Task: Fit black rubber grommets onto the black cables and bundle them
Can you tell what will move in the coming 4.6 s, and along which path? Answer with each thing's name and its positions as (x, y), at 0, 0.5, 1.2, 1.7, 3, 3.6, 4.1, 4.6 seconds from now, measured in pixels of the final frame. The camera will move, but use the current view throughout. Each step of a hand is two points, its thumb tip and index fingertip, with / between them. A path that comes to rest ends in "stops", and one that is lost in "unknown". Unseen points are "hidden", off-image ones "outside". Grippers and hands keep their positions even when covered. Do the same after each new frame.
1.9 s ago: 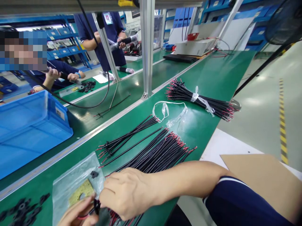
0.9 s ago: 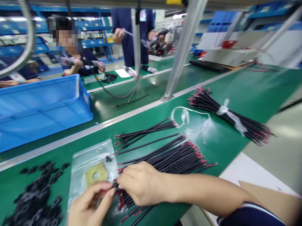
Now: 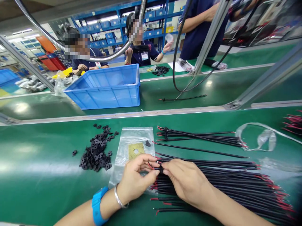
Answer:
black cable with red wire tips: (201, 171) (202, 169) (195, 137) (196, 135) stops
black rubber grommet: (159, 169) (159, 165) (165, 139) stops
black cable with red wire tips: hidden hidden hidden hidden (201, 152) (203, 201) (200, 187) (200, 163)
black rubber grommet: hidden hidden hidden hidden hidden (105, 143) (131, 148) (138, 146)
left hand: (156, 172)/(155, 161) (155, 170)/(155, 169) (142, 156)/(145, 156) (142, 155)/(145, 154) (102, 142)/(103, 142) (105, 143)/(105, 141) (132, 144)/(129, 143) (137, 147)/(138, 145)
right hand: (168, 170)/(163, 172) (169, 169)/(163, 171) (189, 146)/(184, 143) (190, 156)/(190, 160) (185, 152)/(179, 148) (199, 219)/(186, 214) (182, 203)/(183, 187) (183, 160)/(175, 152)

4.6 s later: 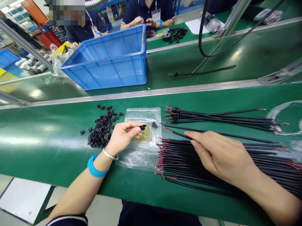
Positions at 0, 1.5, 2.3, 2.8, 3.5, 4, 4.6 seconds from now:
black cable with red wire tips: (217, 148) (222, 156) (214, 164) (219, 148) (215, 125) (215, 126) (218, 123)
black rubber grommet: (143, 127) (162, 148) (171, 159) (162, 143) (173, 123) stops
left hand: (141, 129)/(143, 126) (167, 158)/(160, 145) (178, 168)/(174, 155) (157, 146)/(154, 135) (132, 123)/(132, 121) (133, 124)/(133, 123) (112, 123)/(113, 122)
right hand: (195, 143)/(186, 134) (183, 157)/(178, 153) (180, 160)/(176, 166) (189, 144)/(182, 140) (192, 123)/(191, 124) (186, 128)/(184, 130) (190, 133)/(183, 129)

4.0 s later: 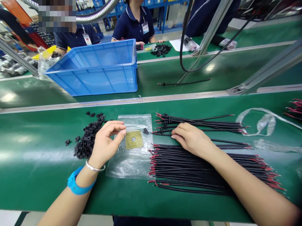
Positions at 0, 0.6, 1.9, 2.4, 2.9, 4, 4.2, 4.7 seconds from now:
black cable with red wire tips: (203, 139) (205, 139) (199, 144) (205, 151) (205, 157) (209, 160) stops
black rubber grommet: (145, 131) (145, 131) (143, 140) (146, 143) (152, 152) (164, 157) (165, 158) (163, 155)
left hand: (125, 132)/(125, 130) (103, 131)/(104, 130) (141, 146)/(138, 143) (145, 139)/(140, 145) (156, 161)/(149, 145) (161, 160)/(158, 144) (161, 161)/(159, 146) (154, 156)/(152, 146)
right hand: (174, 134)/(173, 135) (178, 138)/(172, 134) (173, 141)/(172, 140) (175, 152)/(169, 149) (174, 158)/(167, 155) (173, 157)/(167, 157) (171, 158)/(167, 160) (167, 159)/(164, 158)

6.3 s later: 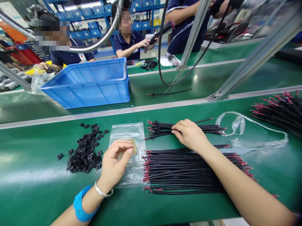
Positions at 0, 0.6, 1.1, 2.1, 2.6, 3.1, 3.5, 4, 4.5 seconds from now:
black cable with red wire tips: hidden hidden hidden hidden hidden (193, 144) (197, 145) (213, 147) (219, 152)
left hand: (131, 150)/(131, 148) (128, 151)/(130, 149) (128, 150)/(129, 148) (144, 161)/(148, 155) (193, 148)/(191, 148) (191, 145)/(193, 146) (196, 143)/(194, 145) (205, 145)/(199, 144) (211, 152)/(209, 148)
right hand: (173, 130)/(173, 131) (167, 128)/(167, 129) (166, 132)/(167, 135) (179, 156)/(177, 157) (239, 193)/(228, 190) (249, 152)/(247, 155) (248, 141)/(250, 142) (290, 136)/(278, 133) outside/(294, 145)

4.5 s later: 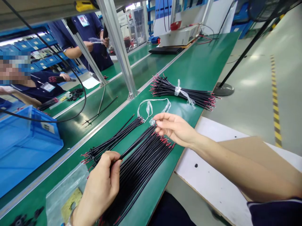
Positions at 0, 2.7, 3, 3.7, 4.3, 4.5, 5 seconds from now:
black cable with red wire tips: (118, 161) (128, 159) (132, 157) (124, 161) (126, 162) (125, 163) (126, 172)
black rubber grommet: hidden hidden hidden (93, 196) (101, 197) (102, 192) (110, 199)
black cable with red wire tips: hidden (124, 157) (124, 157) (107, 173) (108, 179) (106, 181) (101, 186)
right hand: (157, 122)/(153, 120) (105, 179)/(108, 177) (108, 174)/(109, 177) (96, 190)/(92, 192) (99, 196)/(90, 200) (96, 201)/(90, 203) (97, 202)/(87, 219)

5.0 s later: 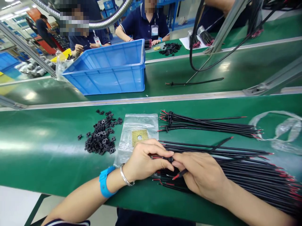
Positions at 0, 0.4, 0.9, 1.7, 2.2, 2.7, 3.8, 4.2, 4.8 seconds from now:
black cable with red wire tips: (212, 163) (212, 155) (213, 146) (223, 130) (210, 132) stops
black rubber grommet: (170, 160) (168, 152) (162, 142) (167, 129) stops
black cable with red wire tips: (204, 157) (205, 156) (217, 144) (249, 134) (211, 154) (210, 153) (213, 150) (213, 151) (214, 157)
black rubber grommet: hidden hidden hidden hidden hidden (116, 124) (158, 145) (159, 145) (166, 153)
left hand: (178, 170)/(174, 157) (176, 163)/(170, 151) (164, 146)/(162, 139) (109, 123)/(111, 123) (120, 122)/(123, 122) (116, 119)/(119, 118) (157, 143)/(153, 137) (159, 143)/(154, 138) (170, 163)/(162, 147)
right hand: (184, 161)/(173, 165) (184, 155)/(174, 157) (196, 140)/(186, 144) (207, 127)/(204, 113) (184, 150)/(178, 144) (183, 150)/(177, 144) (181, 150)/(173, 148) (181, 151)/(174, 148) (182, 158)/(175, 155)

